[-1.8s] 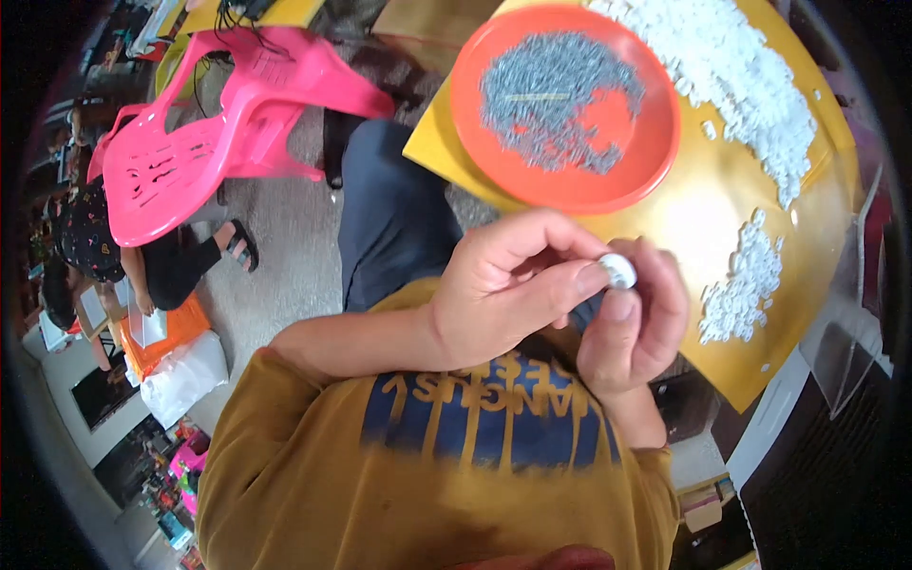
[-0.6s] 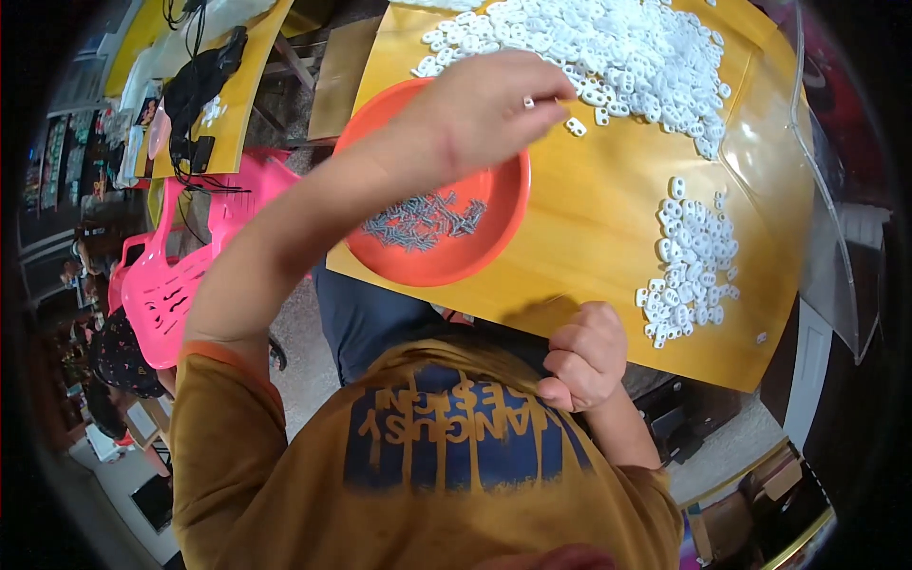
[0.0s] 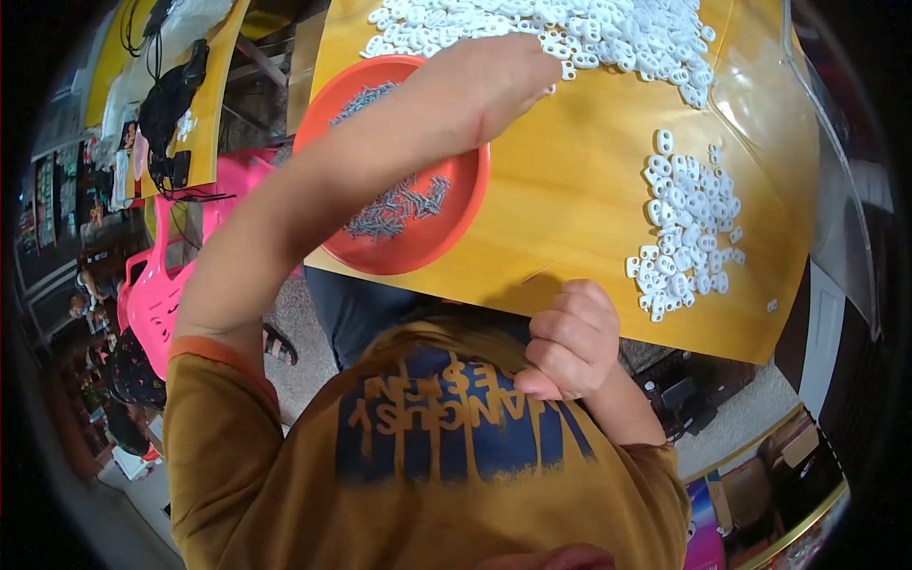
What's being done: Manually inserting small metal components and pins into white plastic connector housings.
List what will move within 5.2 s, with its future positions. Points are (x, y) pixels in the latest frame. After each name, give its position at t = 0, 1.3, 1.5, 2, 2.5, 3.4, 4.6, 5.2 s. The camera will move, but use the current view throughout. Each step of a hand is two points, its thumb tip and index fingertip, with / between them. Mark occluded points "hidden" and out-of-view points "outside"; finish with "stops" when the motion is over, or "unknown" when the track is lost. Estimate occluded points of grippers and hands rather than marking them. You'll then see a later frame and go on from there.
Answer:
small white plastic insert: hidden hidden hidden hidden (464, 320) (413, 328) (318, 295) (335, 323)
small metal spring: hidden hidden hidden hidden hidden hidden (379, 214) (354, 317)
left hand: (538, 88)/(534, 80) (625, 266)/(628, 243) (627, 258)/(626, 244) (630, 252)/(625, 247) (465, 334)/(459, 311) (412, 340)/(411, 328) (313, 301)/(320, 286) (326, 325)/(333, 308)
right hand: (511, 385)/(545, 349) (491, 387)/(533, 368) (495, 383)/(539, 369) (495, 378)/(537, 362) (509, 330)/(529, 315) (424, 134)/(425, 123) (387, 214)/(379, 195) (358, 322)/(354, 297)

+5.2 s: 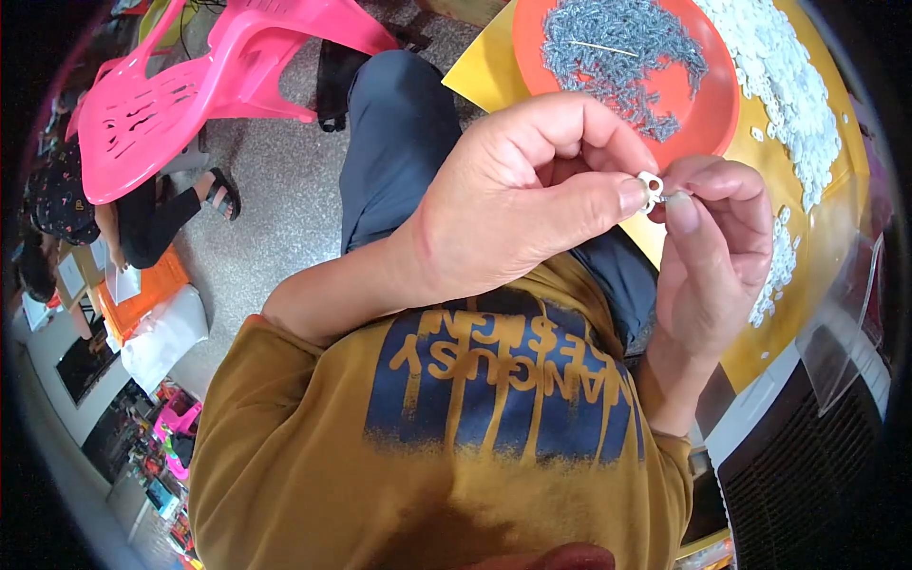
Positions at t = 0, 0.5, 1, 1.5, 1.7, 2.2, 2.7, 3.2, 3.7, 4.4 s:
small white plastic insert: (650, 191) (647, 194) (652, 198) (646, 194) (631, 190) (651, 179) (651, 180) (644, 183) (677, 219) (681, 219)
small metal spring: (664, 198) (658, 205) (661, 204) (659, 208) (638, 200) (675, 192) (663, 185) (658, 188) (693, 229) (698, 231)
white oval plastic housing: (786, 215) (786, 215) (786, 215) (786, 215) (786, 215) (786, 215) (786, 215) (767, 221) (722, 234) (683, 234)
left hand: (642, 185)/(649, 172) (635, 190)/(640, 172) (634, 200)/(640, 181) (631, 201)/(636, 184) (617, 195)/(623, 180) (642, 179)/(646, 170) (645, 180)/(647, 167) (636, 176)/(634, 169) (662, 214)/(669, 199) (663, 209)/(673, 199)
right hand: (681, 210)/(702, 185) (670, 212)/(703, 205) (669, 219)/(701, 206) (656, 219)/(666, 197) (654, 212)/(648, 202) (676, 208)/(669, 195) (799, 220)/(806, 218) (801, 206)/(804, 196) (735, 255)/(735, 218) (670, 251)/(694, 220)

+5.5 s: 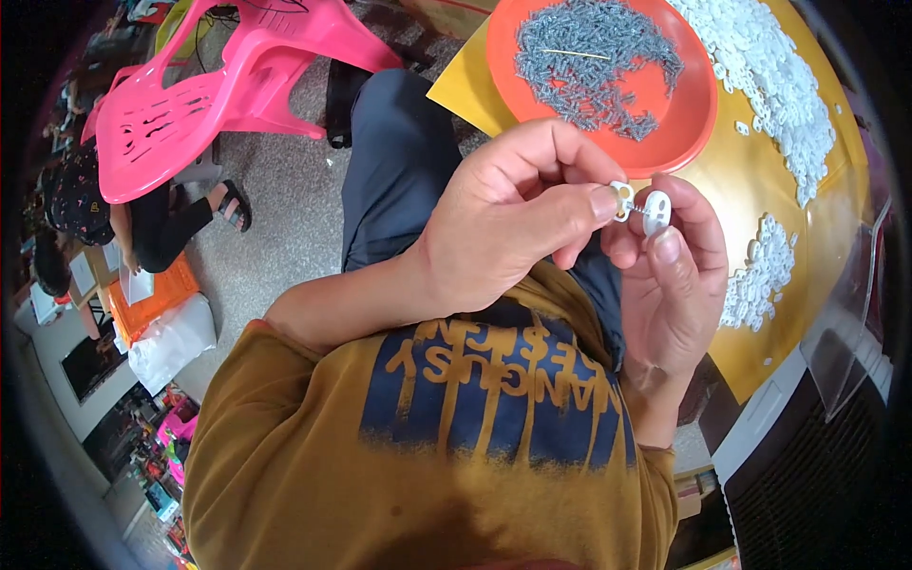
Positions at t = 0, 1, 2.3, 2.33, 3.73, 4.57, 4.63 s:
small white plastic insert: (621, 201) (623, 206) (612, 215) (613, 214) (626, 230) stops
white oval plastic housing: (657, 212) (657, 221) (631, 207) (631, 207) (637, 222) stops
left hand: (608, 196)/(616, 189) (612, 205)/(615, 193) (592, 218)/(618, 169) (594, 220)/(619, 170) (593, 248)/(626, 198) (598, 240)/(611, 211) (598, 244)/(613, 210)
right hand: (667, 238)/(656, 175) (630, 247)/(663, 192) (630, 233)/(634, 168) (630, 236)/(634, 167) (636, 250)/(633, 168) (652, 252)/(626, 185) (650, 247)/(630, 180)

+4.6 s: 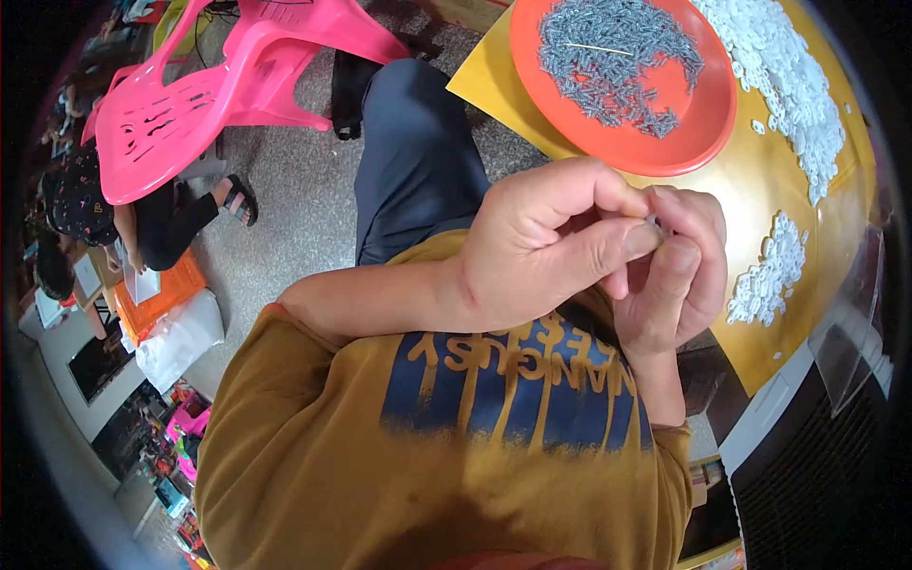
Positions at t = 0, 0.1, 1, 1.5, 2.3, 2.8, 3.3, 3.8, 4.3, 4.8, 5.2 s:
small white plastic insert: (653, 228) (657, 228) (665, 246) (676, 232) hidden hidden hidden hidden hidden hidden hidden
white oval plastic housing: (661, 228) (665, 228) (672, 250) (683, 237) hidden hidden hidden hidden hidden hidden hidden
small white plastic insert: hidden hidden hidden hidden hidden hidden hidden (774, 262) (616, 221) (596, 208) (593, 204)
left hand: (632, 241)/(645, 212) (632, 245)/(648, 212) (635, 261)/(663, 231) (666, 230)/(672, 217) unknown
right hand: (686, 256)/(659, 186) (683, 250)/(664, 182) (665, 273)/(686, 228) (659, 257)/(701, 216) (678, 261)/(699, 253) (653, 296)/(673, 289) (651, 291)/(671, 295) (660, 291)/(669, 279) (716, 174)/(721, 155) (674, 92)/(671, 82) (677, 102)/(671, 86)

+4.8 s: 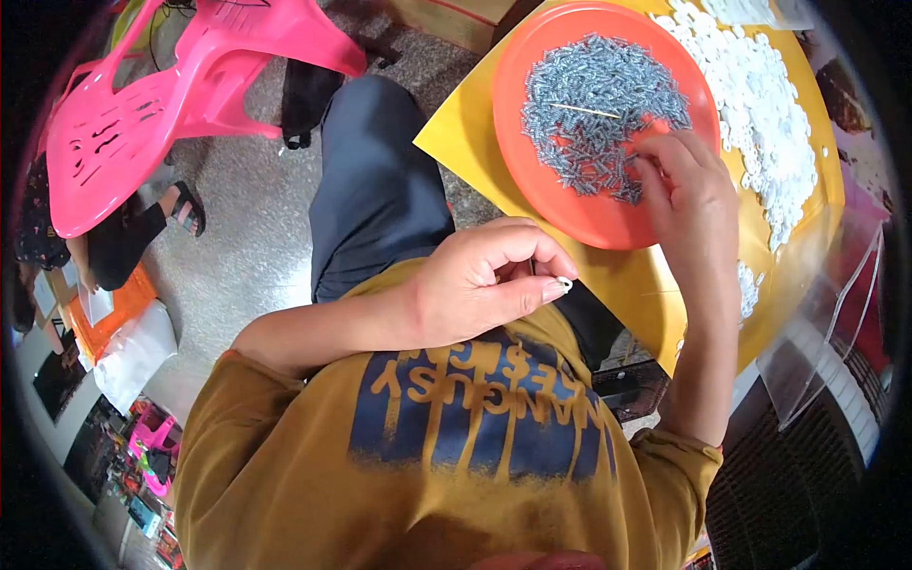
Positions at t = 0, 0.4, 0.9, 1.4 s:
small white plastic insert: (563, 285) (560, 280) (559, 278) (554, 255)
left hand: (551, 290)/(562, 281) (549, 286)/(563, 274) (553, 284)/(563, 272) (550, 262)/(561, 246)
right hand: (656, 160)/(655, 150) (656, 167)/(654, 151) (647, 156)/(651, 150) (669, 180)/(678, 172)

